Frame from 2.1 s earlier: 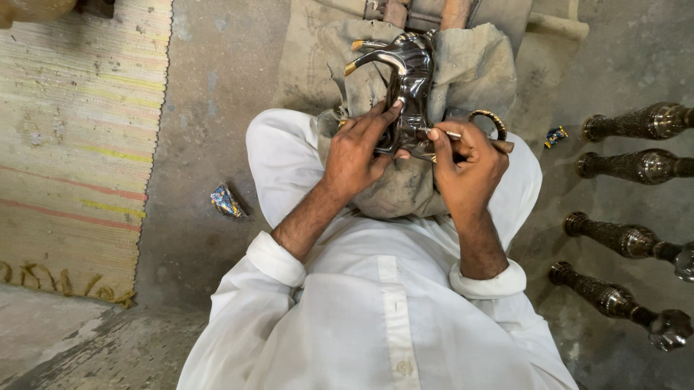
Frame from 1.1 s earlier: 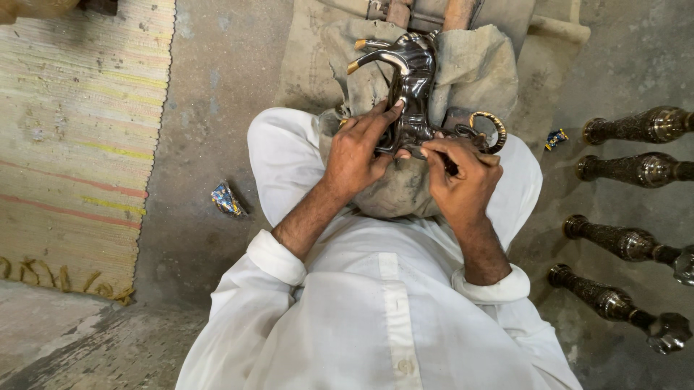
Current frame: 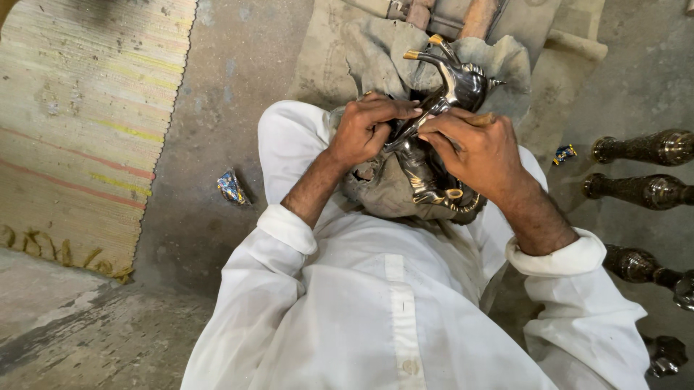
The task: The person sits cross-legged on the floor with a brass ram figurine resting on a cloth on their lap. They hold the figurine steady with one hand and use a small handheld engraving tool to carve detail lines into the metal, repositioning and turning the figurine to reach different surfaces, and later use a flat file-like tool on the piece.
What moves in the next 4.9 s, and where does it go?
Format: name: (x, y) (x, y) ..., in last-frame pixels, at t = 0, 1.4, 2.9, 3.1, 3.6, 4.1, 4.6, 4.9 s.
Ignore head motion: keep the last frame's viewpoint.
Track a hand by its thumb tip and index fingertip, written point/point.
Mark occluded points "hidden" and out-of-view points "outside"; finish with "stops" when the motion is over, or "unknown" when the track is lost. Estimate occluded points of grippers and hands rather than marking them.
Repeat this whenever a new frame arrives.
dark brass ram figurine: (434, 113) (437, 113) (438, 111) (436, 110) (436, 112) (432, 119) (420, 118) (415, 153)
wooden-handled engraving tool: (458, 126) (485, 121) (462, 130) (461, 130) (459, 134) (539, 141) (493, 191) (501, 190)
left hand: (382, 124)/(414, 111) (383, 123)/(416, 110) (396, 118)/(416, 103) (394, 118)/(414, 104) (388, 120)/(409, 107) (382, 124)/(400, 107) (381, 160)/(368, 135) (406, 183)/(377, 149)
right hand: (423, 135)/(428, 127) (451, 138)/(452, 131) (428, 138)/(428, 133) (427, 141)/(427, 136) (427, 146)/(425, 140) (500, 137)/(501, 138) (467, 183)/(462, 189) (499, 181)/(479, 194)

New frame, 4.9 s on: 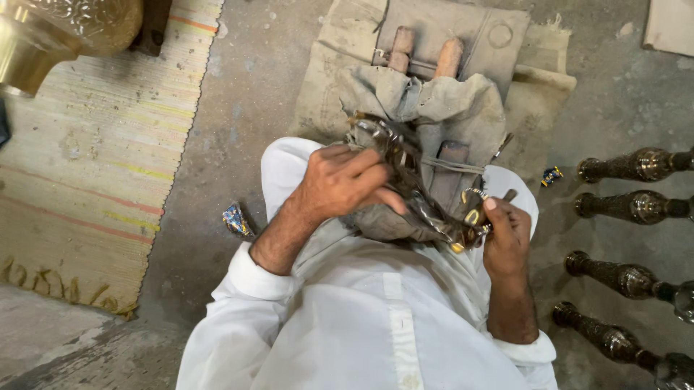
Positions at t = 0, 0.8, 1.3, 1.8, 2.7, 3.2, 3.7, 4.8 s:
dark brass ram figurine: (408, 179) (413, 157) (403, 158) stops
wooden-handled engraving tool: (493, 211) (458, 225) (474, 203) (473, 122) (474, 126) (478, 116) (479, 108) (488, 122)
left hand: (400, 206)/(370, 175) (395, 125)/(388, 125) (414, 168)/(403, 124) stops
right hand: (491, 202)/(473, 216) (436, 221)/(430, 229) (464, 196)/(451, 199) (442, 121)/(446, 115) (443, 130)/(444, 123) (445, 132)/(446, 126) (449, 128)/(447, 122) (457, 136)/(458, 130)

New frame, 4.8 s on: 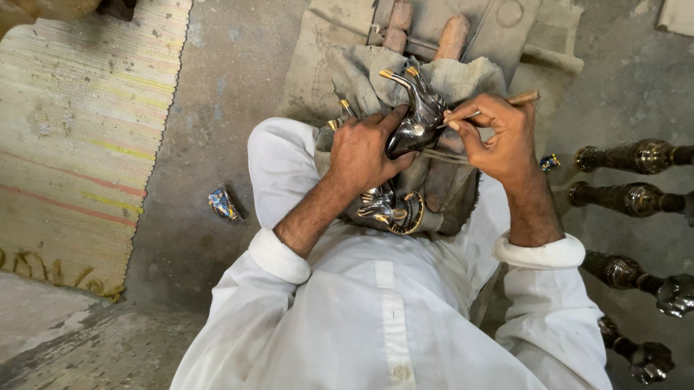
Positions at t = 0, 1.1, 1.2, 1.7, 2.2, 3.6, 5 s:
dark brass ram figurine: (398, 147) (395, 146) (395, 146) (397, 145) (388, 141) (408, 139) (415, 146)
wooden-handled engraving tool: (488, 108) (481, 136) (482, 137) (479, 136) (462, 160) (442, 189) (471, 136)
left hand: (411, 157)/(403, 105) (405, 158)/(396, 104) (405, 158)/(396, 104) (407, 157)/(397, 104) (416, 231)/(420, 210) (361, 213)/(366, 198) (408, 166)/(407, 113)
right hand: (455, 122)/(456, 116) (450, 134)/(452, 130) (450, 135)/(453, 130) (447, 137)/(452, 133) (459, 154)/(460, 152) (420, 183)/(419, 181) (436, 136)/(439, 129)

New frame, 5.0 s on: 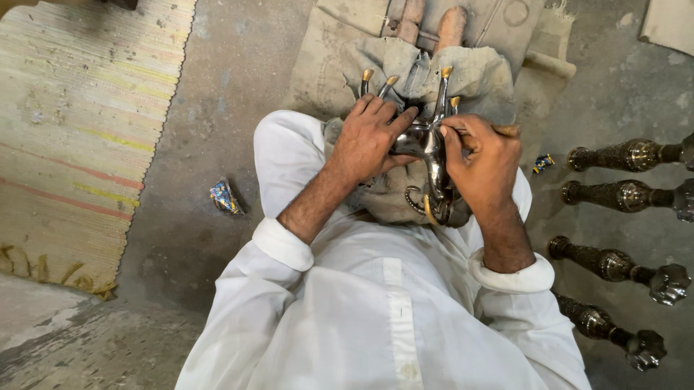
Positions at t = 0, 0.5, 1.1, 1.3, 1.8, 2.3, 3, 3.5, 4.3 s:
wooden-handled engraving tool: (479, 130) (480, 133) (479, 142) (478, 146) (477, 153) (482, 145) (476, 146) (475, 155) (500, 131)
right hand: (445, 130)/(448, 123) (447, 132)/(449, 125) (450, 144)/(449, 134) (449, 146)/(449, 139) (446, 152)/(445, 143) (446, 141)/(449, 135) (445, 143)/(447, 135) (444, 152)/(444, 142) (462, 131)/(465, 124)

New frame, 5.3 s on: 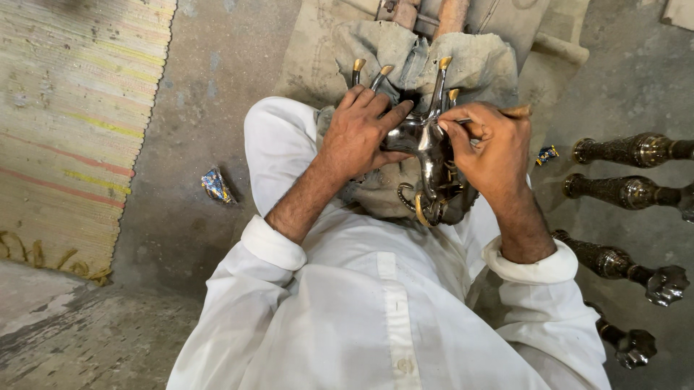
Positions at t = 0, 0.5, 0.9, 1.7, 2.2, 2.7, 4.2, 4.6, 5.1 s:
wooden-handled engraving tool: (484, 117) (482, 116) (483, 112) (475, 105) (473, 100) (485, 108) (481, 113) (477, 110) (473, 100)
right hand: (445, 121)/(447, 116) (444, 129)/(446, 120) (445, 129)/(445, 120) (451, 135)/(442, 126) (452, 134)/(443, 124) (445, 123)/(444, 115) (448, 130)/(447, 124) (449, 134)/(443, 125) (453, 130)/(444, 122)

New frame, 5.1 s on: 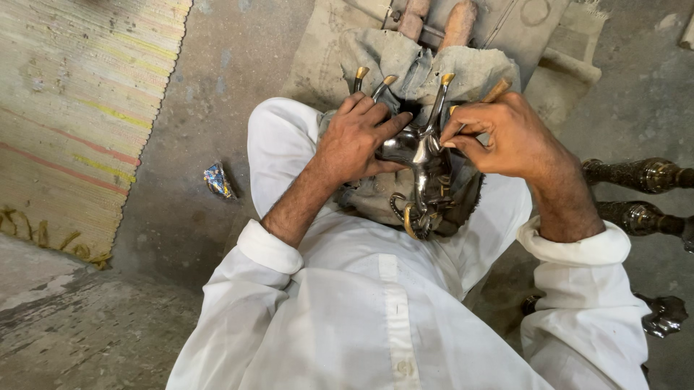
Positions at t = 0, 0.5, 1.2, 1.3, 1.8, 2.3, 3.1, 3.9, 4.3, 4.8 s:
wooden-handled engraving tool: (475, 114) (487, 114) (488, 178) (489, 175) (490, 169) (487, 173) (480, 184) (487, 173) (483, 177) (480, 182)
left hand: (400, 170)/(406, 114) (399, 169)/(404, 112) (408, 168)/(394, 115) (412, 170)/(401, 117) stops
right hand: (454, 142)/(445, 134) (453, 127)/(452, 119) (461, 164)/(470, 158) (462, 161)/(471, 155) (467, 153)/(473, 150) (462, 157)/(467, 154) (450, 171)/(454, 166) (459, 158)/(466, 154) (455, 163)/(460, 161) (452, 171)/(455, 166)

